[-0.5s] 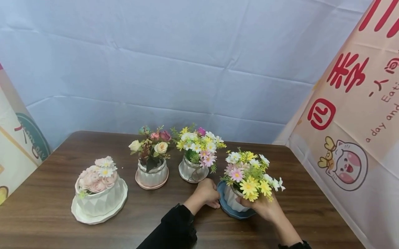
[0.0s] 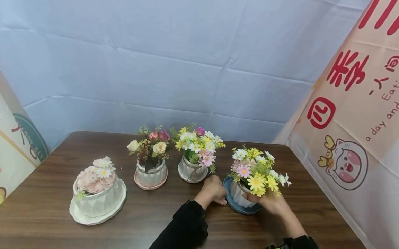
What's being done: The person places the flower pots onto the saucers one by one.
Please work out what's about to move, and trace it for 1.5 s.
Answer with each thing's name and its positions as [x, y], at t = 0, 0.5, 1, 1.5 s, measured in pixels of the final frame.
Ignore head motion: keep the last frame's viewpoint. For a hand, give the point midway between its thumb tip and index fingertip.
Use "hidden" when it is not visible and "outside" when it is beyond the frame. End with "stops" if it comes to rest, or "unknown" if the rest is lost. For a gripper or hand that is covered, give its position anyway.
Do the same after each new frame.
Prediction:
white pot with yellow, pink and white daisies: [252, 181] [253, 179] [257, 174] hidden
blue saucer: [243, 198] [244, 196] [248, 190] hidden
left hand: [228, 191] [230, 188] [235, 183] unknown

